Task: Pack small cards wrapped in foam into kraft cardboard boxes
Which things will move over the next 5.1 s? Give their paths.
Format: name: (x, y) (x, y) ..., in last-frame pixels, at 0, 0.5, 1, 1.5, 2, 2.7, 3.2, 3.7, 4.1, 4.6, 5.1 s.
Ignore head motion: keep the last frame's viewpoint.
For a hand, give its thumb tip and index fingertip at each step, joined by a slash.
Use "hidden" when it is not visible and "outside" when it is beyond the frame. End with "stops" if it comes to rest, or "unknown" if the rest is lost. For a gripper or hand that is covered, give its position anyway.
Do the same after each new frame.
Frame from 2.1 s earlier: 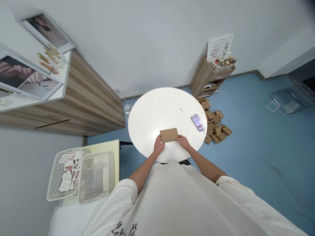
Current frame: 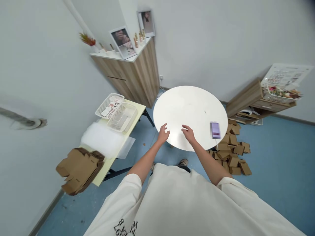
small clear plastic hinged case: hidden hidden hidden hidden (131, 106) (145, 114) (175, 122) (180, 124) stops
left hand: (169, 132)/(167, 124) (129, 136)/(128, 130) (119, 126)/(119, 121) (118, 119)/(118, 115) (117, 120)/(118, 116) (143, 116)/(144, 111) (171, 125)/(173, 122) (175, 127)/(176, 123) (177, 130)/(178, 126) (177, 126)/(178, 120) (178, 122)/(177, 121)
right hand: (183, 130)/(182, 126) (140, 131)/(141, 128) (126, 117)/(127, 116) (122, 114)/(126, 114) (125, 111)/(128, 111) (148, 115)/(148, 114) (178, 126)/(177, 123) (184, 128)/(183, 126) (183, 129)/(182, 125) (181, 126)/(182, 123) (182, 122)/(180, 124)

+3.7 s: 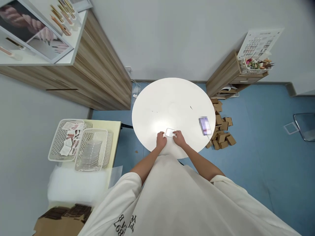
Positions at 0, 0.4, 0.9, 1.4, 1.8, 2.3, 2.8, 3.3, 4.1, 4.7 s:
left hand: (164, 138)/(165, 134) (168, 142)/(167, 135) (166, 137)/(166, 130) (166, 132)/(165, 131) (167, 130)/(165, 129) (166, 131)/(166, 129) (166, 137)/(162, 128) (165, 139)/(163, 131) (124, 150)/(124, 144) (88, 164)/(86, 158)
right hand: (175, 137)/(173, 133) (174, 138)/(171, 133) (172, 136)/(171, 132) (171, 132)/(170, 133) (171, 130)/(170, 132) (172, 131)/(170, 132) (173, 127)/(172, 124) (173, 136)/(172, 133) (130, 144)/(128, 143) (94, 154)/(93, 153)

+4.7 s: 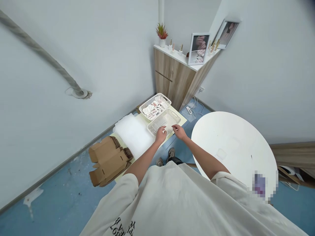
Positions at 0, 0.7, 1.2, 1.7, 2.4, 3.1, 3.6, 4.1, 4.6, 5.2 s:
small white card of press-on nails: hidden (156, 108) (154, 110) (160, 110) (192, 134) (219, 163) (226, 164) (221, 161) stops
left hand: (165, 131)/(167, 127) (156, 112)/(153, 109) (156, 114)/(153, 112) (160, 114)/(158, 110) (188, 138)/(189, 134) (217, 157)/(218, 158) (221, 163)/(221, 161) (217, 161)/(217, 156) (222, 155)/(221, 149) (221, 157)/(223, 152)
right hand: (174, 128)/(171, 127) (160, 108)/(158, 108) (157, 111)/(156, 110) (164, 109)/(163, 108) (196, 138)/(196, 135) (226, 162)/(222, 159) (231, 171)/(229, 167) (227, 166)/(224, 163) (233, 159)/(230, 156) (236, 161)/(232, 158)

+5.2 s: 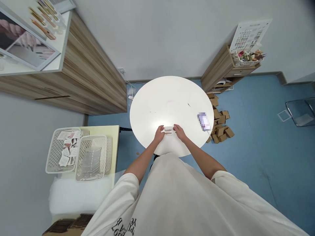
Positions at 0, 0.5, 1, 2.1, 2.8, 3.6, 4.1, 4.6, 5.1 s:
small clear plastic hinged case: (168, 130) (168, 131) (167, 130) (158, 127) stops
small white card of press-on nails: (168, 132) (168, 132) (167, 131) (157, 127) stops
white translucent foam sheet: hidden hidden hidden hidden hidden (68, 206) (73, 206) (98, 201) (134, 166)
left hand: (164, 134)/(164, 126) (164, 143)/(168, 135) (165, 145)/(168, 137) (156, 150)/(157, 140) (141, 186)/(141, 177) (97, 212)/(97, 202) (84, 217)/(85, 211) (113, 216)/(117, 210) (140, 181)/(145, 177)
right hand: (175, 126)/(173, 125) (174, 139)/(170, 134) (173, 141)/(169, 134) (165, 145)/(163, 139) (148, 175)/(145, 170) (114, 205)/(113, 199) (99, 207)/(100, 198) (115, 192)/(113, 183) (152, 161)/(147, 156)

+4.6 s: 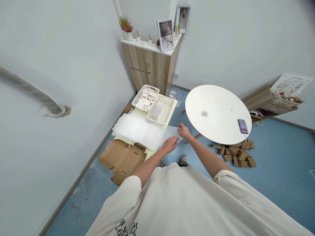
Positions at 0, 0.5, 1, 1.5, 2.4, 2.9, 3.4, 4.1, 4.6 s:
small clear plastic hinged case: (204, 113) (204, 113) (204, 113) (204, 113) (206, 113) (217, 119) stops
small white card of press-on nails: (204, 113) (204, 113) (204, 113) (204, 113) (206, 113) (218, 119) (217, 120) stops
white translucent foam sheet: (161, 134) (190, 124) (213, 115) (220, 115) (218, 116) (218, 116) (218, 116) (217, 115) (215, 112)
left hand: (176, 143)/(179, 141) (199, 131)/(201, 131) (217, 120)/(218, 121) (218, 122)/(218, 122) (207, 115)/(209, 112) (219, 120)/(221, 117) (216, 121)/(219, 116) (214, 121)/(217, 117) (216, 114)/(214, 113)
right hand: (179, 130)/(177, 126) (208, 125)/(203, 122) (227, 121)/(226, 117) (228, 124)/(227, 121) (226, 128)/(223, 125) (224, 130)/(222, 126) (225, 128)/(222, 128) (222, 129)/(219, 128) (224, 122)/(222, 122)

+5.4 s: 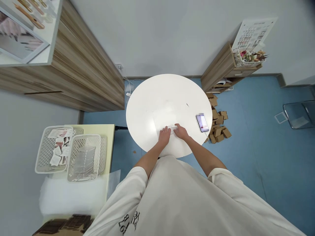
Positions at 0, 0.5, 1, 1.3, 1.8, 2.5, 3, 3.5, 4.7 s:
small clear plastic hinged case: (169, 129) (167, 137) hidden hidden hidden hidden hidden hidden hidden
left hand: (169, 136)/(171, 129) (165, 141)/(167, 134) (165, 133)/(166, 132) (164, 130)/(167, 125) (164, 134)/(167, 126) (161, 141)/(167, 134) (158, 138)/(160, 132) (159, 134)/(158, 133) (163, 137)/(168, 130)
right hand: (175, 129)/(175, 125) (170, 141)/(168, 138) (169, 134)/(168, 133) (169, 127)/(168, 126) (173, 128)/(177, 124) (173, 132)/(177, 129) (169, 134)/(166, 131) (170, 136)/(166, 131) (172, 139)/(167, 131)

